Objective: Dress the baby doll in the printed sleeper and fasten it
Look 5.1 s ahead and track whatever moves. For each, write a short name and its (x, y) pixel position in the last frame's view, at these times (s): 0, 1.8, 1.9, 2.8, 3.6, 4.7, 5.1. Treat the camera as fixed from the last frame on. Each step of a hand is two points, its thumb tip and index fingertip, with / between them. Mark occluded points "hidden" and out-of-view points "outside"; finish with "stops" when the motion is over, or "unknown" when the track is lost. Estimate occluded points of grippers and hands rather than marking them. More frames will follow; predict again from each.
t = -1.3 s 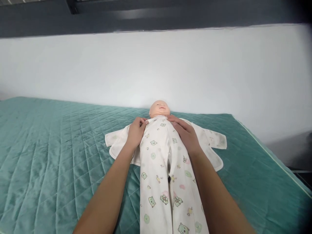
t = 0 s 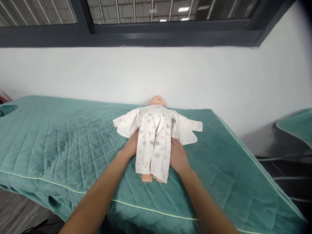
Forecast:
right hand: (165, 145)/(162, 143) (162, 144)/(160, 139) (161, 144)/(160, 140) (184, 135)/(184, 133) (158, 131)/(161, 133) (173, 131)/(175, 142) (173, 130)/(177, 141)

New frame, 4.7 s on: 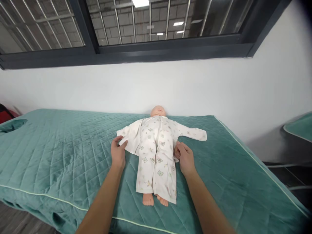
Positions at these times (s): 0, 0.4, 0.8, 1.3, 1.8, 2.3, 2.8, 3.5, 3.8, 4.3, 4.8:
white printed baby sleeper: (157, 146) (158, 147) (157, 144) (158, 142) (159, 139) (159, 140) (158, 140) (158, 141) (158, 141) (158, 143) (156, 147)
left hand: (126, 141)/(122, 137) (132, 129)/(129, 128) (146, 127)/(150, 127) (156, 117)/(156, 118) (158, 113)/(158, 116) (158, 115)/(159, 116) (159, 115)/(158, 117) (158, 118)/(159, 115) (158, 116)/(161, 119) (153, 117)/(159, 117) (152, 124)/(155, 122)
right hand: (176, 141)/(179, 152) (176, 140)/(181, 151) (174, 136)/(176, 144) (160, 118)/(163, 119) (163, 117)/(163, 120) (162, 115)/(160, 116) (160, 118)/(159, 118) (159, 119)/(160, 118) (162, 119)/(161, 118) (160, 121)/(155, 120) (160, 129)/(160, 123)

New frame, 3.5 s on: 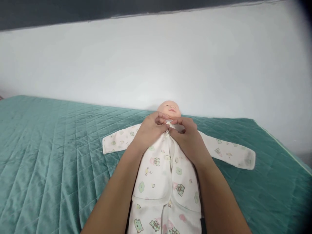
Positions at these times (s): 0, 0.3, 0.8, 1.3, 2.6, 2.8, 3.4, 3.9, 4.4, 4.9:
white printed baby sleeper: (167, 172) (167, 172) (166, 176) (164, 191) (166, 184) stops
left hand: (168, 126)/(170, 121) (169, 123)/(174, 129) (160, 122)/(170, 123) (158, 141)/(164, 136) (165, 137)/(168, 139) (166, 138)/(168, 140) (165, 139)/(169, 143) (164, 139)/(169, 142) (163, 140)/(173, 137) (163, 139)/(169, 140)
right hand: (171, 128)/(171, 125) (177, 128)/(173, 127) (174, 134)/(163, 129) (173, 153)/(174, 140) (170, 144)/(170, 137) stops

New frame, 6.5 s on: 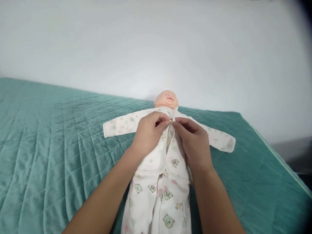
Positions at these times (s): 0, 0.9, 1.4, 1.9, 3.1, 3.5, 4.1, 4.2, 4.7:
left hand: (169, 121)/(171, 123) (171, 123)/(170, 118) (165, 122)/(169, 119) (166, 106)/(168, 111) (166, 109)/(167, 109) (163, 113)/(169, 110) (162, 114)/(168, 112) stops
right hand: (173, 122)/(174, 121) (167, 130)/(168, 126) (168, 128)/(169, 120) (171, 122)/(171, 114) (168, 114)/(165, 111) (169, 115)/(167, 112) (176, 114)/(170, 113) (176, 114)/(169, 114) (176, 114)/(167, 115)

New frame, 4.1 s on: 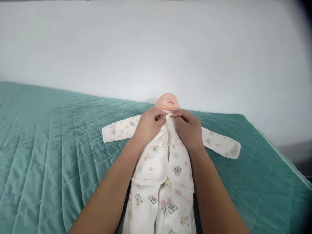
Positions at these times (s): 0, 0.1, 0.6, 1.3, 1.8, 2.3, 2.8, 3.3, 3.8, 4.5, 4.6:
white printed baby sleeper: (164, 162) (164, 163) (164, 164) (164, 163) (164, 168) (164, 170) (166, 172) (165, 171) stops
left hand: (164, 118)/(169, 116) (163, 118)/(171, 114) (162, 118)/(170, 115) (160, 117)/(172, 114) (160, 121)/(171, 117) (156, 126)/(164, 121) (164, 140)/(164, 141) (168, 150)/(167, 151) (169, 146)/(169, 149) (168, 147)/(168, 151) (167, 146)/(168, 151)
right hand: (178, 118)/(172, 118) (179, 119)/(171, 118) (179, 119)/(169, 119) (173, 122)/(163, 117) (178, 138)/(174, 125) (178, 145)/(178, 130) (179, 148)/(177, 144) (177, 149)/(172, 148) (172, 151)/(172, 147) (170, 154)/(171, 148) (170, 154)/(171, 149)

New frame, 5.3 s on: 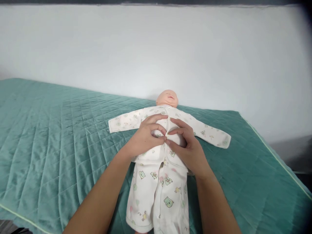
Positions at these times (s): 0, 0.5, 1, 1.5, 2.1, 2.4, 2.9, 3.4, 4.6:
left hand: (164, 138)/(168, 139) (166, 136)/(168, 139) (164, 138)/(168, 136) (165, 137)/(168, 136) (168, 132)/(170, 133) (168, 133)/(169, 136) (167, 135)/(168, 133) (165, 133)/(167, 138) (169, 134)/(165, 138)
right hand: (167, 139)/(170, 135) (167, 138)/(169, 137) (169, 138)/(170, 136) (172, 135)/(171, 134) (171, 137)/(172, 134) (168, 139)/(171, 135) (167, 140)/(171, 134) (168, 140)/(169, 134) (170, 138)/(171, 136)

